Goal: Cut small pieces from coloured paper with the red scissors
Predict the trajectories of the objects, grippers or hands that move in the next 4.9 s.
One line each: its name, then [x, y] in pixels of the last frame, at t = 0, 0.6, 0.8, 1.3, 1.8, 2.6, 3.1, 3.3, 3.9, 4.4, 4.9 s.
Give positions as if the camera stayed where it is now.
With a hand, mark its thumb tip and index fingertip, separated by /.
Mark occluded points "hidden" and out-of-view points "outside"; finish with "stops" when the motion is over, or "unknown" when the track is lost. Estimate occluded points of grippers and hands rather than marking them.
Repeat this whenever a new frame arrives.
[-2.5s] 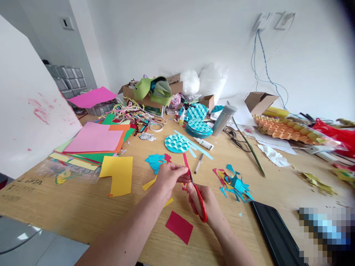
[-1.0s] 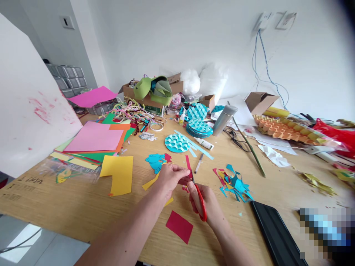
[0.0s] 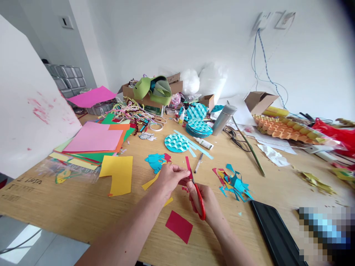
red-handled scissors: [197, 192] [198, 192] [197, 192] [200, 192] [208, 187] [230, 181] [210, 186] [212, 187] [210, 187] stops
narrow red paper strip: [189, 166] [188, 165] [186, 163] [186, 163] [188, 164] [190, 167] [188, 167] [187, 172] [192, 179] [192, 174] [189, 185]
left hand: [193, 173]/[191, 174] [193, 170]/[190, 171] [191, 168]/[188, 170] [190, 167]/[188, 170] [192, 168]/[189, 171] [193, 171]/[191, 174] [195, 174]/[193, 177] [196, 175]/[195, 177] [197, 180]/[195, 181] [196, 174]/[194, 176] [197, 178]/[195, 180]
right hand: [185, 183]/[191, 201] [186, 181]/[191, 199] [185, 182]/[190, 200] [188, 179]/[192, 200] [196, 176]/[194, 185] [221, 170]/[224, 178] [194, 179]/[196, 184] [198, 179]/[200, 185] [197, 180]/[199, 186] [197, 176]/[198, 186] [194, 180]/[198, 186]

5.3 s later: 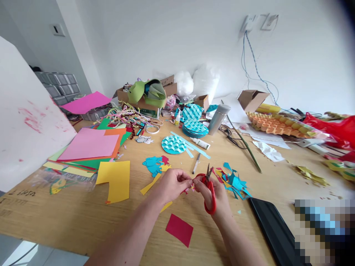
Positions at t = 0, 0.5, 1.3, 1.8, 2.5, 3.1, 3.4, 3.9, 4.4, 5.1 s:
red-handled scissors: [207, 188] [199, 192] [198, 194] [197, 194] [197, 193] [198, 193] [200, 191] [213, 183] [213, 184] [201, 193]
narrow red paper strip: [189, 186] [188, 174] [189, 175] [188, 176] [187, 177] [187, 177] [188, 176] [193, 182] [194, 180] [187, 173]
left hand: [196, 180]/[193, 183] [191, 172]/[188, 173] [190, 174]/[188, 176] [191, 174]/[188, 176] [191, 174]/[188, 176] [192, 174]/[189, 176] [193, 174]/[189, 175] [194, 180]/[192, 181] [194, 180]/[194, 181] [187, 173]/[183, 172]
right hand: [194, 178]/[197, 187] [190, 179]/[185, 196] [186, 181]/[187, 200] [185, 181]/[188, 200] [185, 180]/[190, 199] [185, 181]/[191, 199] [187, 179]/[192, 198] [201, 172]/[198, 175] [198, 176]/[198, 174] [188, 181]/[188, 199]

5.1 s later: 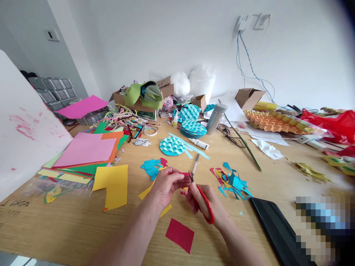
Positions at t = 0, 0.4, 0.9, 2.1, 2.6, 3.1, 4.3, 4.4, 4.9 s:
left hand: [185, 176]/[181, 175] [185, 176]/[180, 175] [185, 176]/[179, 176] [184, 175]/[181, 176] [184, 177]/[181, 178] [186, 174]/[183, 175] [189, 177]/[187, 179] stops
right hand: [187, 184]/[188, 202] [185, 186]/[190, 205] [182, 187]/[191, 205] [182, 187]/[194, 207] [183, 188]/[194, 209] [185, 183]/[187, 205] stops

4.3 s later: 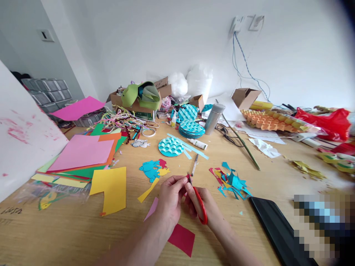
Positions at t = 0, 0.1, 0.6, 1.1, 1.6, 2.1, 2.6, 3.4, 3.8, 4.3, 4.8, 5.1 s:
narrow red paper strip: [187, 177] [187, 177] [188, 178] [188, 177] [187, 176] [182, 178] [182, 179] [182, 179] [182, 179] [180, 179] [183, 171] [188, 177]
left hand: [188, 178]/[187, 180] [189, 178]/[187, 180] [188, 178]/[187, 179] [189, 178]/[187, 180] [186, 176]/[183, 179] [182, 177]/[177, 176] [182, 178]/[178, 178] [182, 178]/[178, 178] [181, 178]/[178, 177] [181, 177]/[178, 177] [183, 172]/[181, 172] [189, 177]/[186, 178]
right hand: [184, 183]/[187, 205] [184, 183]/[187, 205] [184, 183]/[188, 205] [185, 182]/[188, 204] [184, 182]/[189, 204] [184, 184]/[189, 210] [181, 188]/[189, 211] [179, 191]/[190, 211] [179, 191]/[191, 211] [179, 191]/[192, 212] [184, 183]/[186, 206] [185, 183]/[187, 205]

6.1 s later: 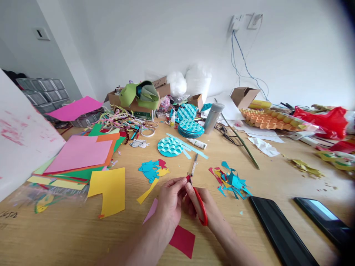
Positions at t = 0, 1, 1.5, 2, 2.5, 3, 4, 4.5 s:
left hand: [188, 178]/[186, 179] [188, 178]/[187, 180] [186, 178]/[184, 180] [183, 177]/[178, 176] stops
right hand: [184, 183]/[187, 208] [185, 182]/[188, 206] [185, 182]/[189, 204] [183, 185]/[187, 210] [182, 186]/[188, 210] [181, 187]/[189, 208] stops

